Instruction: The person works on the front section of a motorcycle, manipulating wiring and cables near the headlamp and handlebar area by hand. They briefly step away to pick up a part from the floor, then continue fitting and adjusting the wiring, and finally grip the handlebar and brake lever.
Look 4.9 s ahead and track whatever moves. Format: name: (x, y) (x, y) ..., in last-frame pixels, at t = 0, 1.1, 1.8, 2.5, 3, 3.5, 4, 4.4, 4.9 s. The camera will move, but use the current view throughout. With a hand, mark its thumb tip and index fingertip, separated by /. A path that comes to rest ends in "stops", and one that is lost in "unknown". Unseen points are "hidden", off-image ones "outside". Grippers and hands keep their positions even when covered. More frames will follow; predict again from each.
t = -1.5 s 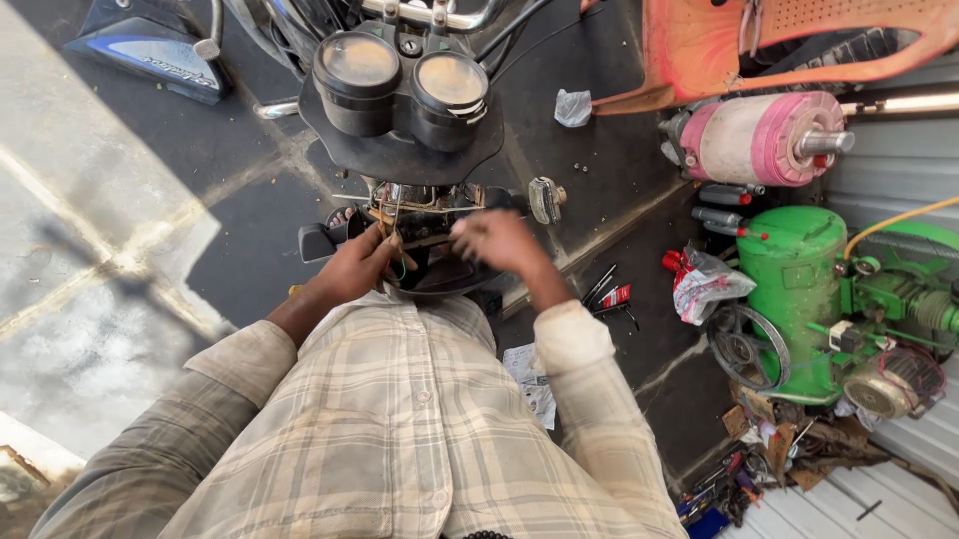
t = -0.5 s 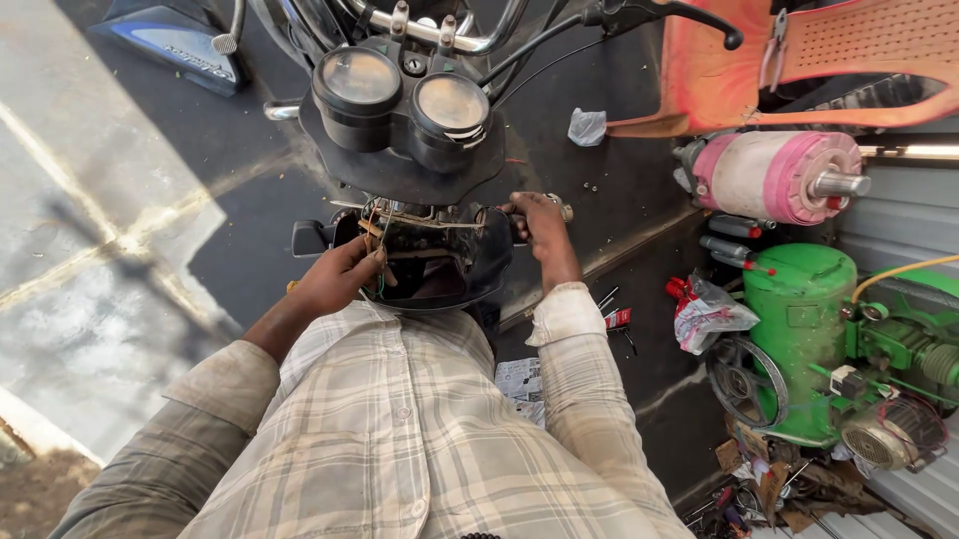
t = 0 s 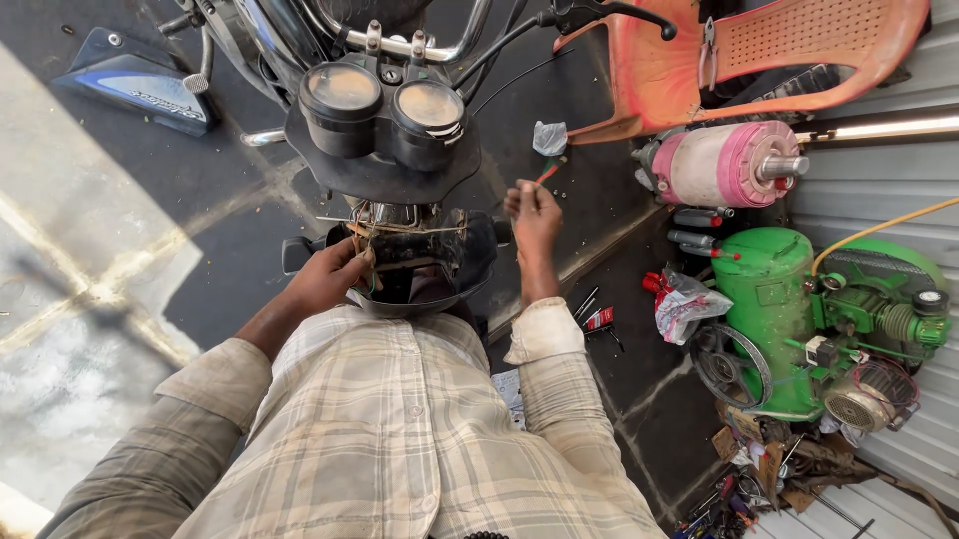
tan wiring harness with connectors: (361, 240) (359, 237) (359, 237) (372, 230) (365, 227) (372, 236) stops
orange and green indicator wires: (545, 175) (503, 233) (454, 226) (415, 236) (421, 233) (420, 234) (408, 247) stops
left hand: (369, 254)/(371, 265) (374, 308)/(354, 230) (373, 323)/(380, 309) (372, 225)/(361, 224) (363, 224)/(370, 224) (369, 227)/(378, 231) (365, 220)/(376, 234) (383, 239)/(390, 244) (381, 239)/(389, 240)
right hand: (519, 185)/(514, 181) (494, 242)/(496, 254) (448, 248)/(455, 225) (414, 244)/(415, 235) (426, 239)/(419, 240) (424, 239)/(419, 240) (414, 246)/(412, 242) stops

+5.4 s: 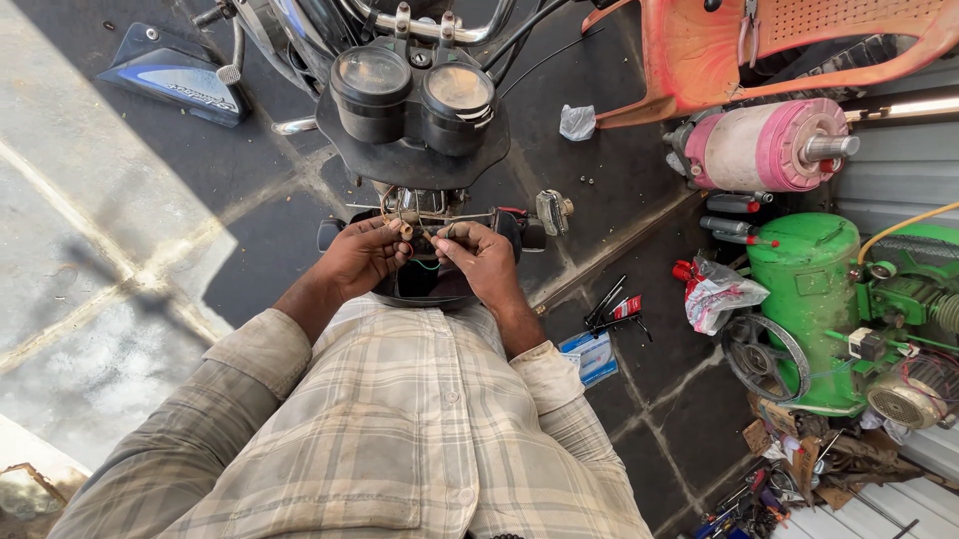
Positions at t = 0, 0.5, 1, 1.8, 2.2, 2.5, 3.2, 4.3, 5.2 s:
right hand: (444, 240)/(441, 231) (430, 248)/(430, 238) (424, 246)/(429, 238) stops

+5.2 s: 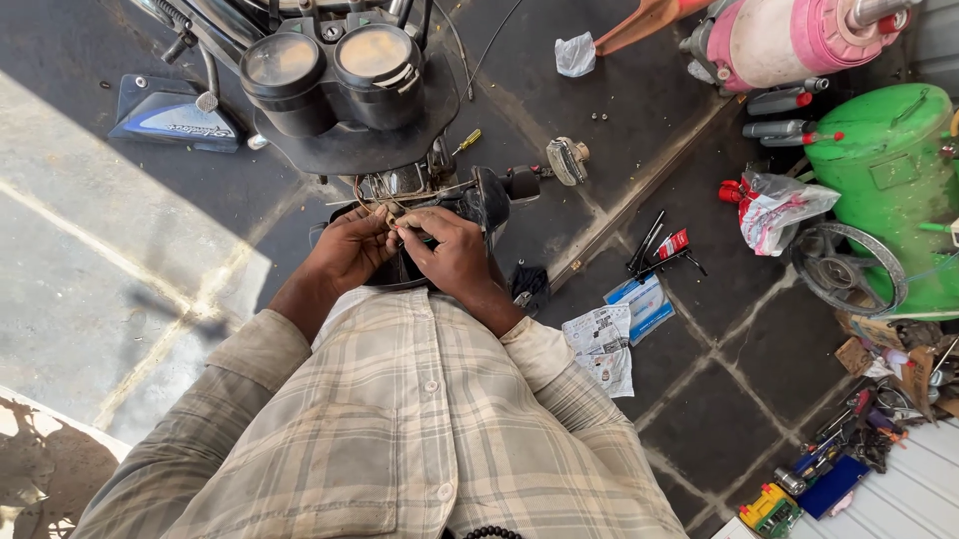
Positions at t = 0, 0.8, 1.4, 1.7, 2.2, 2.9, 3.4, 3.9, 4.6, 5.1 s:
tan wiring harness with connectors: (390, 214) (394, 215) (391, 217) (370, 214) (364, 212) (382, 223) stops
left hand: (378, 207)/(389, 209) (383, 205)/(393, 211) (382, 204)/(391, 214) (354, 194)/(362, 193) (352, 194)/(360, 200) (371, 206)/(385, 212) stops

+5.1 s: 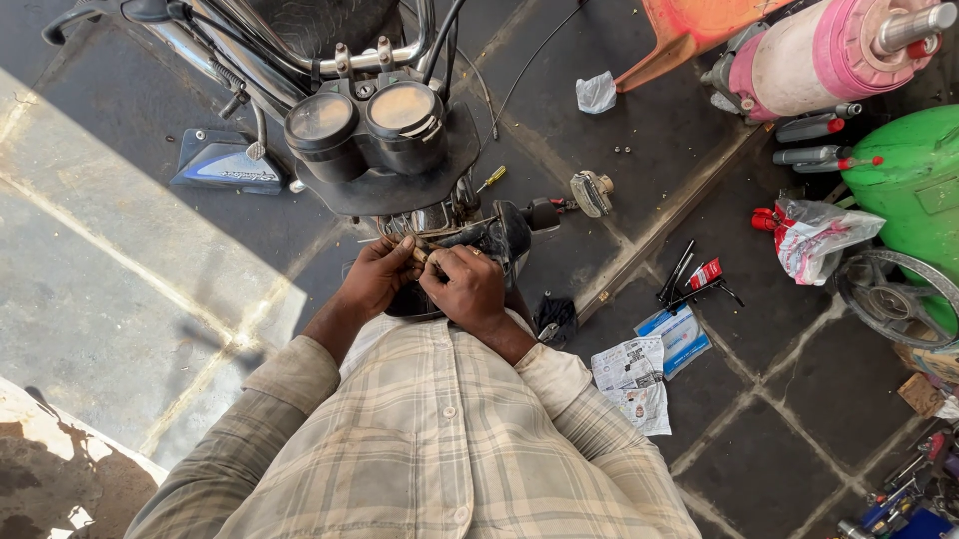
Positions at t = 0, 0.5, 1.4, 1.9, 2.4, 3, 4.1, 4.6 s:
left hand: (405, 238)/(414, 243) (407, 241)/(417, 243) (408, 240)/(416, 241) (414, 236)/(423, 239) (414, 237)/(420, 240) (413, 234)/(422, 236) (391, 219)/(401, 234) (397, 224)/(408, 234)
right hand: (429, 263)/(436, 263) (430, 261)/(437, 255) (438, 256)/(440, 251) (437, 257)/(441, 251) (436, 256)/(440, 245) (438, 251)/(441, 242) (433, 259)/(438, 257) (421, 257)/(428, 252)

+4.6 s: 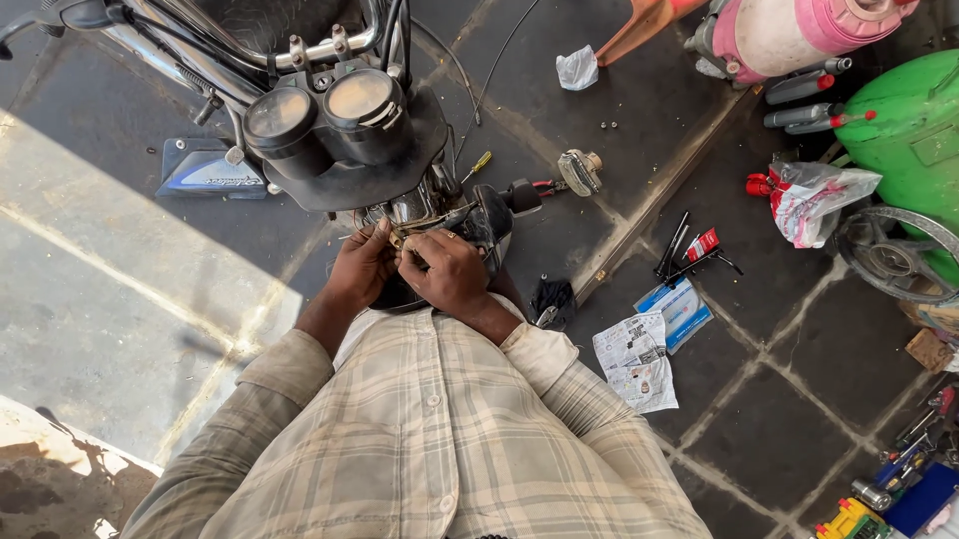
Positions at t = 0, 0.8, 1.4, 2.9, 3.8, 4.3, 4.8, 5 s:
tan wiring harness with connectors: (396, 240) (396, 237) (398, 238) (422, 225) (420, 230) (418, 230) (413, 228) (409, 220)
orange and green indicator wires: (408, 247) (408, 245) (410, 245) (425, 235) (423, 237) (420, 237) (416, 233) (415, 226)
left hand: (381, 221)/(394, 230) (382, 222)/(397, 230) (386, 223)/(396, 231) (412, 210)/(423, 229) (414, 213)/(421, 227) (413, 214)/(421, 228) (402, 209)/(414, 222) (398, 208)/(409, 221)
right hand: (404, 251)/(410, 245) (406, 250)/(412, 244) (406, 248)/(415, 251) (420, 240)/(423, 234) (418, 243)/(419, 228) (416, 242)/(416, 227) (414, 240)/(413, 226) (421, 228)/(418, 215)

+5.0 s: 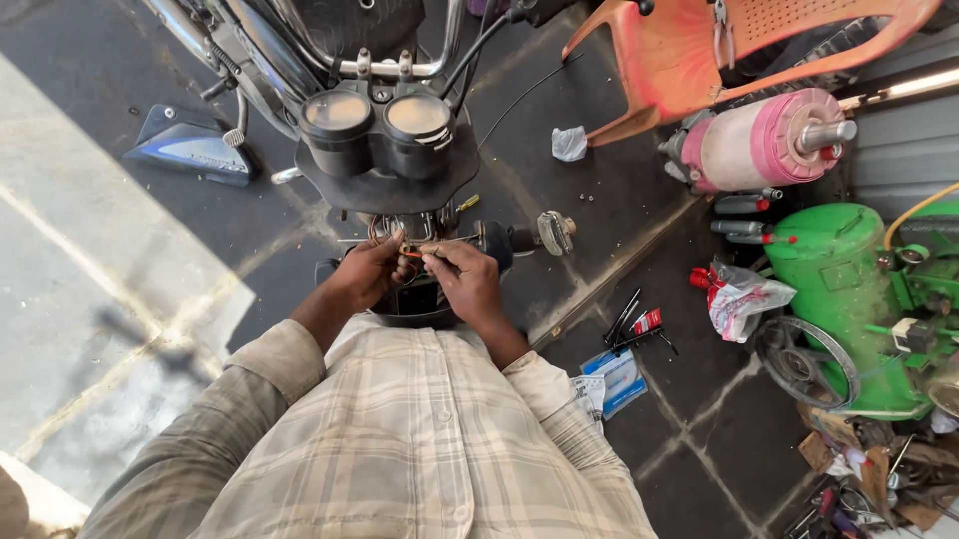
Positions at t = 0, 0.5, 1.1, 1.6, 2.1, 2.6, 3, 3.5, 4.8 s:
left hand: (395, 234)/(403, 248) (388, 231)/(395, 242) (390, 234)/(399, 247) (399, 246)/(405, 257) (406, 248)/(409, 258) (399, 244)/(407, 259) (400, 246)/(408, 258) (402, 252)/(410, 260) (405, 253)/(411, 259)
right hand: (426, 257)/(424, 245) (421, 257)/(424, 242) (417, 264)/(425, 265) stops

